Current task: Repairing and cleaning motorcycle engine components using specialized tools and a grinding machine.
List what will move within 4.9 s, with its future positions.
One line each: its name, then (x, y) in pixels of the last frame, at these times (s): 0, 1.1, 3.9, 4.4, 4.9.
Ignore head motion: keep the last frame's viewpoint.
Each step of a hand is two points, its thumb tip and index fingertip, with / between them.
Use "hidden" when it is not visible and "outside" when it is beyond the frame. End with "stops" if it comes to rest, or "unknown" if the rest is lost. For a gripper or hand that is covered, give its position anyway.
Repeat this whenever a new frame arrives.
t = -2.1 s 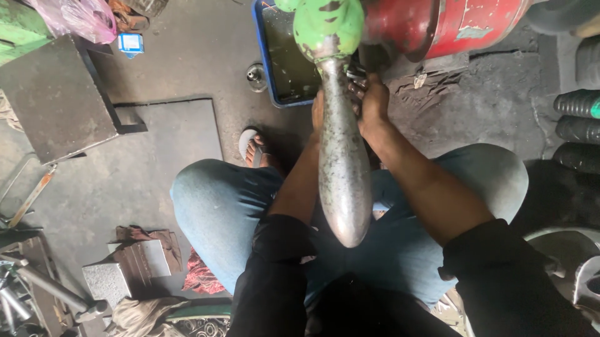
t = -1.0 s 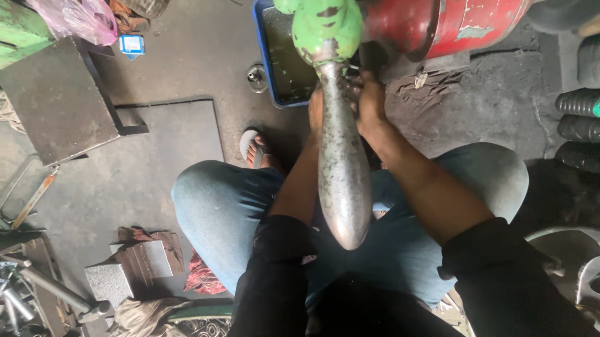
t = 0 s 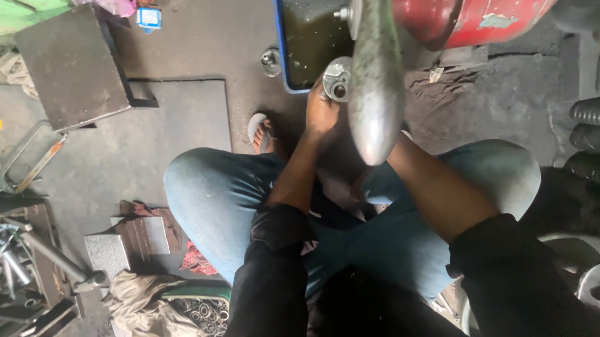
steel crankshaft half with round web: (338, 80) (240, 78) hidden hidden hidden
red checked rag: (196, 260) (196, 260) (182, 297) (169, 249) (148, 299)
steel connecting rod with crank pin: hidden hidden (187, 271) (187, 271) (210, 238)
left hand: (340, 93)/(340, 72) (242, 83)/(236, 82) (143, 302)/(159, 297) (154, 260)/(188, 248) (169, 279)/(131, 272)
right hand: (369, 73)/(354, 76) (343, 87)/(329, 84) (312, 159)/(303, 154) (196, 180)/(196, 180) (111, 273)/(130, 268)

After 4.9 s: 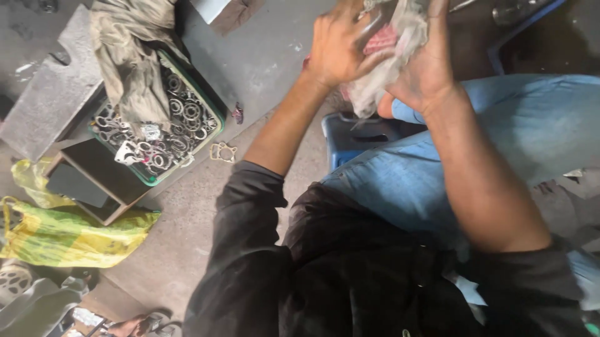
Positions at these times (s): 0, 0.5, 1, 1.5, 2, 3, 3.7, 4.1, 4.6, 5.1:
red checked rag: (384, 51) (290, 70) (253, 106) stops
steel connecting rod with crank pin: (324, 68) (332, 67) (338, 66) (290, 69) (317, 66) (329, 78) (318, 81) (326, 81) (331, 83) (340, 76)
left hand: (392, 60)/(381, 9) (272, 22)/(257, 23) (343, 85)/(330, 70) (280, 57)/(278, 59) (300, 34)/(316, 31) (323, 38)/(337, 36) (316, 26)/(331, 46) (316, 34)/(328, 26) (337, 37)/(342, 53) (348, 52)/(338, 14)
right hand: outside/(373, 4) outside/(353, 17) outside outside (328, 47)/(318, 34) (335, 59)/(327, 47) (346, 62)/(326, 45) (348, 58)/(335, 46) (340, 65)/(328, 52) (389, 52)/(374, 27)

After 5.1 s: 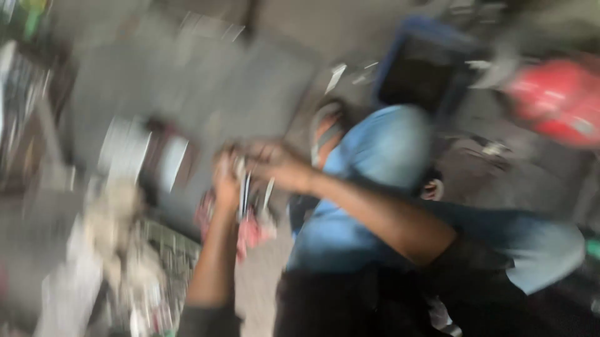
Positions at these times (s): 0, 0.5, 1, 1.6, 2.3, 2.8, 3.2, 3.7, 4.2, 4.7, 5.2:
steel connecting rod with crank pin: (244, 185) (454, 130) (463, 111) (476, 108) (462, 111) (461, 112) (456, 111) (439, 121) (449, 86) (590, 29) (548, 17)
left hand: (249, 166)/(232, 146) (465, 103)/(459, 111) (452, 101)/(458, 93) (467, 86)/(456, 99) (435, 96)/(446, 103) (459, 95)/(448, 105) (458, 104)/(442, 115) (426, 125)/(432, 106) (443, 73)/(440, 95) (452, 23)/(488, 25) (477, 9)/outside
right hand: (244, 164)/(231, 155) (481, 122)/(468, 107) (498, 98)/(491, 87) (507, 93)/(498, 86) (494, 95)/(489, 83) (482, 99)/(472, 95) (488, 96)/(478, 89) (460, 107)/(446, 107) (470, 98)/(468, 91) outside (588, 33)/(587, 25)

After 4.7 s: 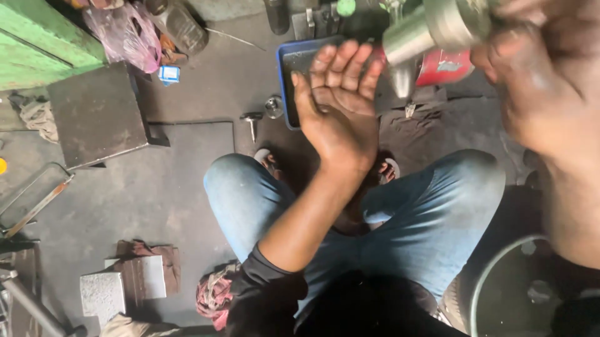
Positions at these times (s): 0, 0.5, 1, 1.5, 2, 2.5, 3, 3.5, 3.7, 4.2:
steel connecting rod with crank pin: (450, 23) (388, 30) (389, 21) (396, 23) (381, 33) (381, 33) (380, 40) (390, 38) (393, 38) (408, 26)
left hand: (292, 77)/(333, 59) (302, 58)/(340, 26) (301, 60)/(334, 23) (296, 59)/(330, 31) (304, 65)/(338, 37) (302, 67)/(334, 39) (304, 67)/(338, 39) (317, 69)/(343, 47) (313, 63)/(345, 41) (317, 65)/(345, 46)
right hand: (493, 51)/(499, 46) (447, 34)/(443, 22) (440, 27)/(434, 22) (437, 31)/(426, 23) (424, 42)/(422, 33) (428, 40)/(423, 30) (426, 46)/(422, 36) (442, 42)/(434, 33) (448, 38)/(438, 28) (438, 44)/(432, 28)

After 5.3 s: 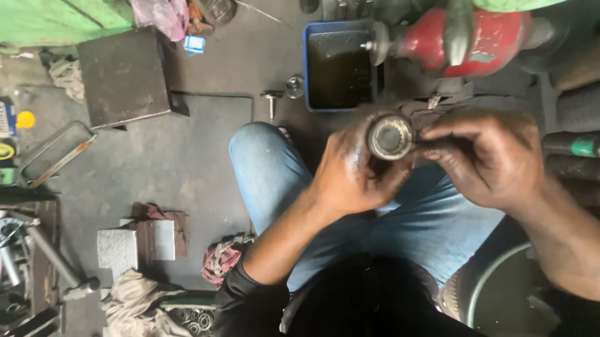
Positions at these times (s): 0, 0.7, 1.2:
steel connecting rod with crank pin: (403, 138) (417, 194) (407, 203)
left hand: (410, 151)/(396, 108) (432, 231)/(409, 223) (405, 211)/(398, 203)
right hand: (432, 145)/(436, 126) (426, 127)/(418, 147) (374, 142)/(384, 158)

